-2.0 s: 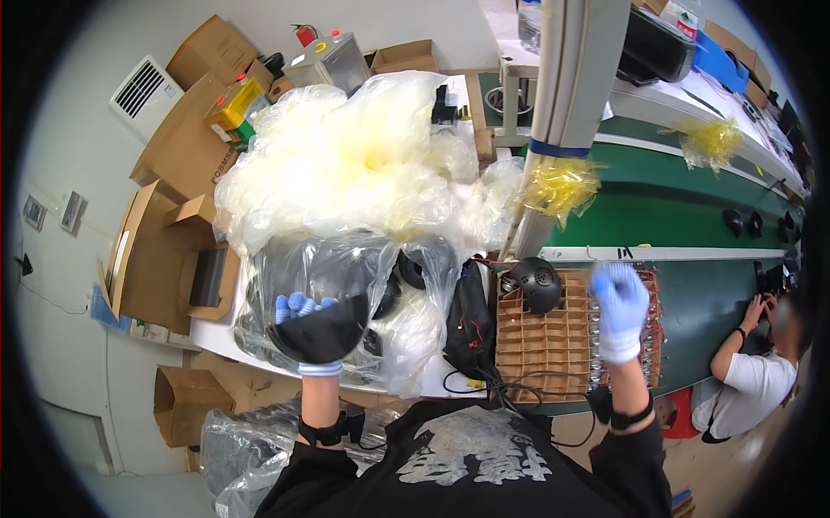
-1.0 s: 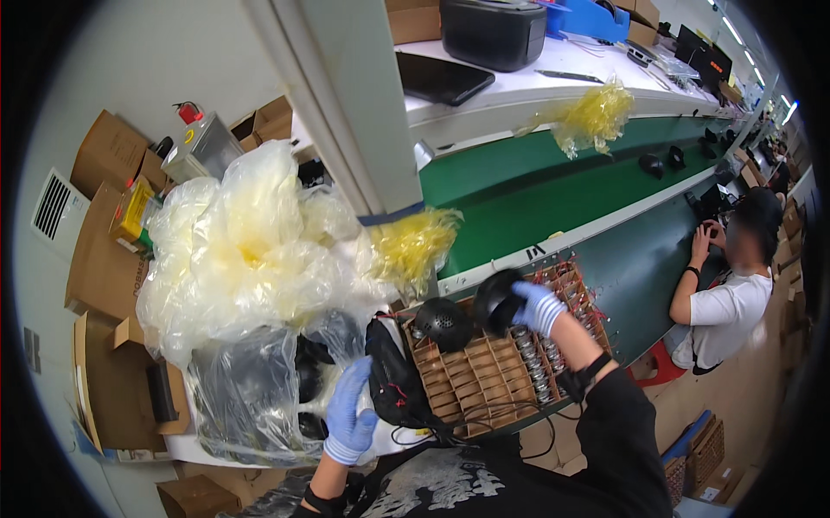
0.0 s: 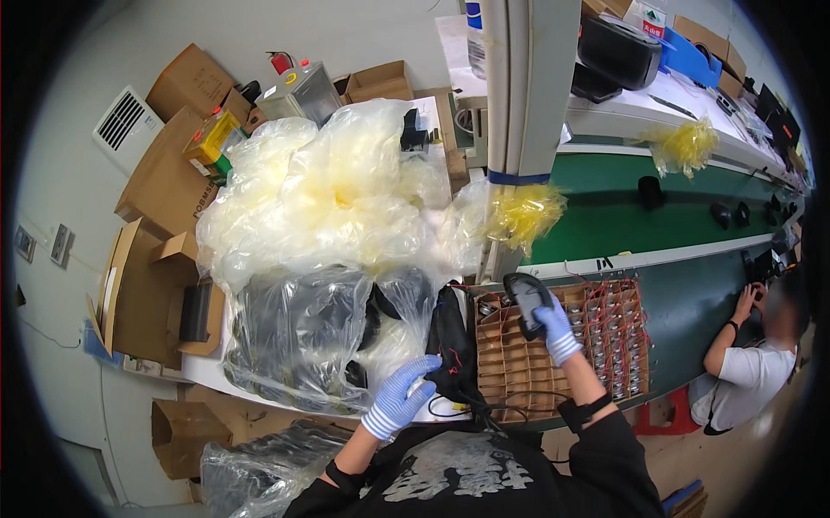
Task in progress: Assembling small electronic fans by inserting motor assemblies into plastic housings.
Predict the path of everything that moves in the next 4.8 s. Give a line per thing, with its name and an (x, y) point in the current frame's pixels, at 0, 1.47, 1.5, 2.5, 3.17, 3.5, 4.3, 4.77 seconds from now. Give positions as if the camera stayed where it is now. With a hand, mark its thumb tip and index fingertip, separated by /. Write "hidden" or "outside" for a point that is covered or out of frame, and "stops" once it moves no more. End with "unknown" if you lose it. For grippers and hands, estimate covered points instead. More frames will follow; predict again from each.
black housing half with grille: (528, 303) (441, 421) (440, 421) (430, 425) (439, 431) (436, 432) (397, 398) (403, 387)
round metal motor with red wires: hidden hidden hidden hidden (574, 326) (520, 348) (547, 377) (472, 451)
left hand: (436, 386)/(437, 362) (413, 402)/(452, 386) (412, 402)/(452, 386) (404, 406)/(444, 393) (407, 419)/(451, 403) (398, 425)/(449, 405) (368, 391)/(428, 379) (380, 373)/(434, 365)
right hand: (538, 313)/(535, 294) (579, 293)/(590, 301) (581, 292)/(590, 300) (595, 282)/(605, 287) (566, 356)/(570, 352) (570, 355)/(576, 342) (549, 367)/(526, 350) (484, 470)/(471, 434)

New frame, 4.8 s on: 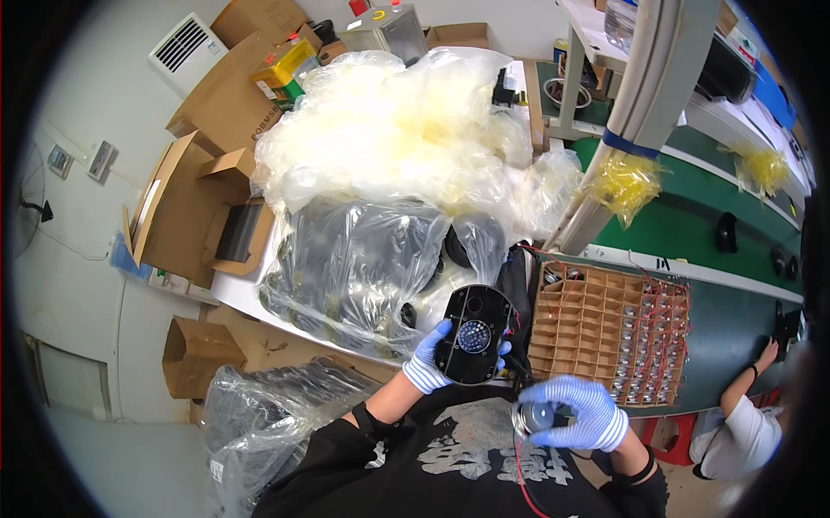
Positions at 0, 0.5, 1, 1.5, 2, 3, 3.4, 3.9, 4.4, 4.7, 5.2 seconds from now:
black housing half with grille: (473, 335) (500, 361) (500, 358) (504, 357) (566, 335) (683, 228) stops
round metal motor with red wires: (534, 417) (505, 368) (507, 363) (514, 356) (568, 337) (682, 230) stops
plain black housing half: hidden hidden hidden hidden hidden (467, 260) (437, 308) (493, 340) (494, 330) (498, 322) (481, 315)
black housing half with grille: hidden hidden hidden hidden hidden (452, 254) (409, 301) (465, 331) (466, 313) (469, 306) (469, 299)
left hand: (445, 319)/(498, 322) (473, 350)/(504, 349) (482, 345)/(509, 345) (485, 337)/(515, 342) (493, 306)/(503, 309) (462, 302)/(456, 276) (431, 322)/(410, 321) (449, 333)/(450, 322) (484, 330)/(467, 335) (490, 330)/(459, 338) (450, 317)/(445, 316)
right hand: (532, 441)/(530, 400) (504, 391)/(511, 365) (507, 388)/(515, 361) (529, 364)/(540, 337) (599, 322)/(590, 314) (681, 257)/(673, 258) (562, 321)/(563, 287) (499, 371)/(517, 297) (504, 359)/(519, 332) (504, 354)/(513, 341) (487, 350)/(497, 338)

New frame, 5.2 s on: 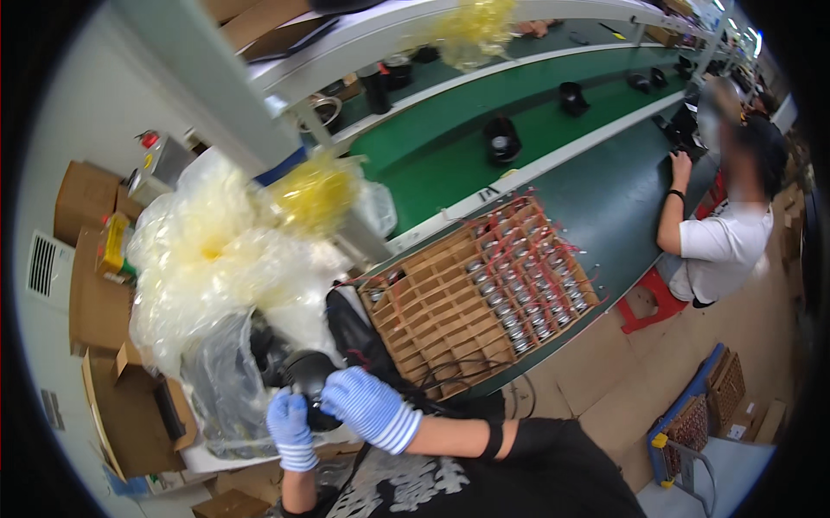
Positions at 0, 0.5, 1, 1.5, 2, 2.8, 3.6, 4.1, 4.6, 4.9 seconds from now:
plain black housing half: (313, 381) (324, 364) (344, 355) (349, 345) (352, 351) (367, 352) (351, 370) (297, 365) (306, 372) (324, 378)
black housing half with grille: (293, 376) (305, 359) hidden hidden hidden hidden (353, 402) (301, 399) (313, 407) (325, 411)
strip of yellowish clear tape: hidden hidden hidden hidden hidden hidden hidden (366, 270) (395, 173) hidden
left hand: (296, 396)/(298, 394) (303, 383)/(302, 394) (321, 375)/(317, 387) (331, 364)/(325, 377) (341, 367)/(331, 381) (352, 366)/(345, 383) (318, 380)/(338, 379) (263, 374)/(279, 367) (271, 379)/(289, 375) (291, 383)/(302, 383)
right hand: (327, 409)/(326, 395) (344, 397)/(337, 380) (354, 386)/(367, 378) (367, 376)/(371, 379) (368, 381)/(374, 379) (376, 383)/(385, 383) (365, 444)/(369, 428) (369, 252)/(386, 271) (387, 165)/(397, 171) (390, 240)/(400, 242)

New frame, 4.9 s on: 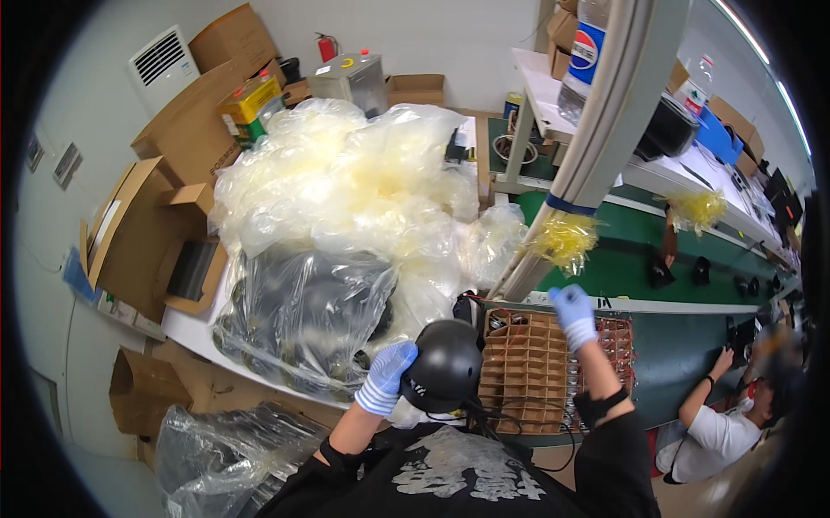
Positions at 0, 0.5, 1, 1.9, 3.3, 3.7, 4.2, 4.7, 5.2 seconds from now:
plain black housing half: (445, 363) (496, 389) (552, 362) (635, 288) hidden hidden hidden hidden hidden
black housing half with grille: (423, 390) (446, 422) (458, 417) (444, 390) (455, 359) (456, 393) (443, 405) stops
left hand: (410, 349)/(417, 354) (435, 351)/(454, 385) (419, 372)/(431, 407) (401, 340)/(412, 369) (467, 387)/(458, 388) (442, 366)/(453, 363) (429, 390)/(457, 387) (423, 392)/(446, 383) (427, 388)/(448, 385)
right hand: (548, 293)/(552, 299) (500, 416)/(498, 349) (585, 372)/(544, 325) (654, 294)/(643, 289) (490, 369)/(478, 361) (479, 387)/(463, 365) (574, 330)/(577, 339) (584, 342)/(588, 345) (598, 349)/(599, 349)

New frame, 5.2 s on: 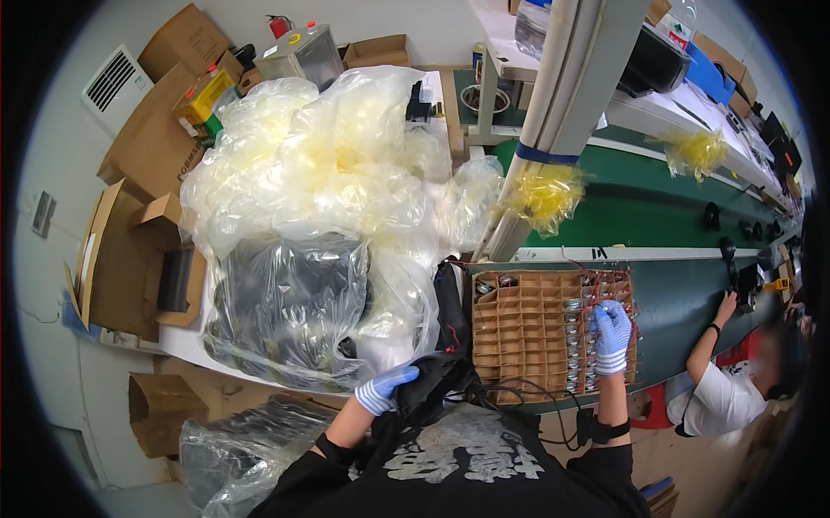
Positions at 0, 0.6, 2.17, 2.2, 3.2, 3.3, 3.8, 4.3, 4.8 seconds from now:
black housing half with grille: (434, 386) (432, 389) (346, 393) (346, 394) (426, 416) (429, 417) (434, 401) (446, 392) (578, 284)
round metal motor with red wires: (594, 326) (513, 332) (430, 453) (431, 454) (435, 414) (437, 411) (443, 399) (447, 393) (573, 286)
left hand: (415, 370)/(440, 362) (412, 369)/(436, 364) (377, 339)/(440, 338) (378, 339)/(441, 338) (414, 376)/(449, 363) (412, 375)/(447, 361) (412, 371)/(446, 360) (446, 367)/(481, 366) (393, 323)/(381, 304)
right hand: (597, 308)/(597, 308) (520, 346)/(519, 315) (476, 448)/(459, 433) (473, 448)/(458, 432) (458, 415)/(452, 396) (459, 416)/(453, 398) (457, 411)/(453, 395) (492, 357)/(484, 337) (601, 286)/(598, 281)

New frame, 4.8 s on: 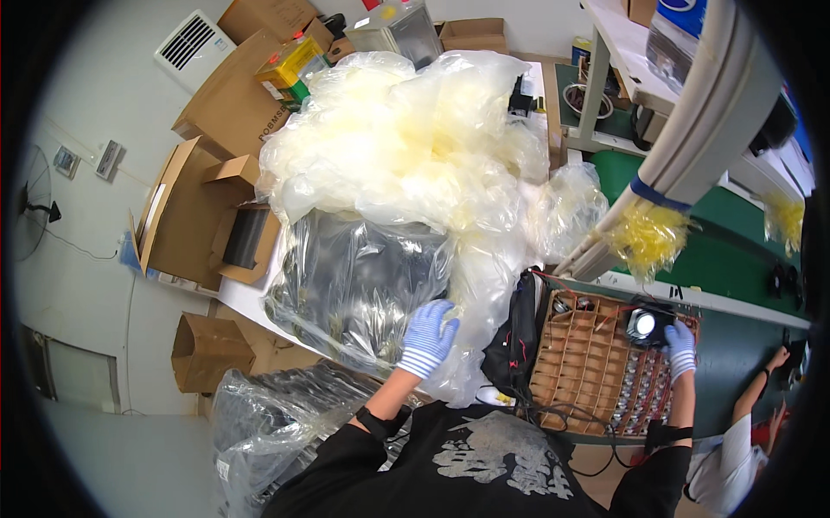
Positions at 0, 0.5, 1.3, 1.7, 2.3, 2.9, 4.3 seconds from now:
black housing half with grille: (647, 324) (705, 271) (722, 287) stops
round metal motor with red wires: (643, 325) (706, 273) (722, 291) (722, 291) (722, 291) (722, 291) hidden
plain black housing half: hidden (432, 275) (426, 294) (490, 318) (516, 353) (527, 357) (525, 414)
black housing half with grille: hidden hidden (413, 306) (463, 333) (493, 356) (504, 365) (490, 428)
left hand: (459, 326)/(451, 304) (433, 288)/(409, 259) (454, 278)/(450, 239) (455, 303)/(457, 281) (492, 358)/(489, 321) (513, 360)/(513, 324) (513, 381)/(528, 355)
right hand: (667, 327)/(665, 320) (704, 285)/(700, 283) (571, 341)/(569, 332) (525, 399)/(542, 337) (491, 406)/(516, 380) (502, 395)/(520, 399) (522, 447)/(518, 371)

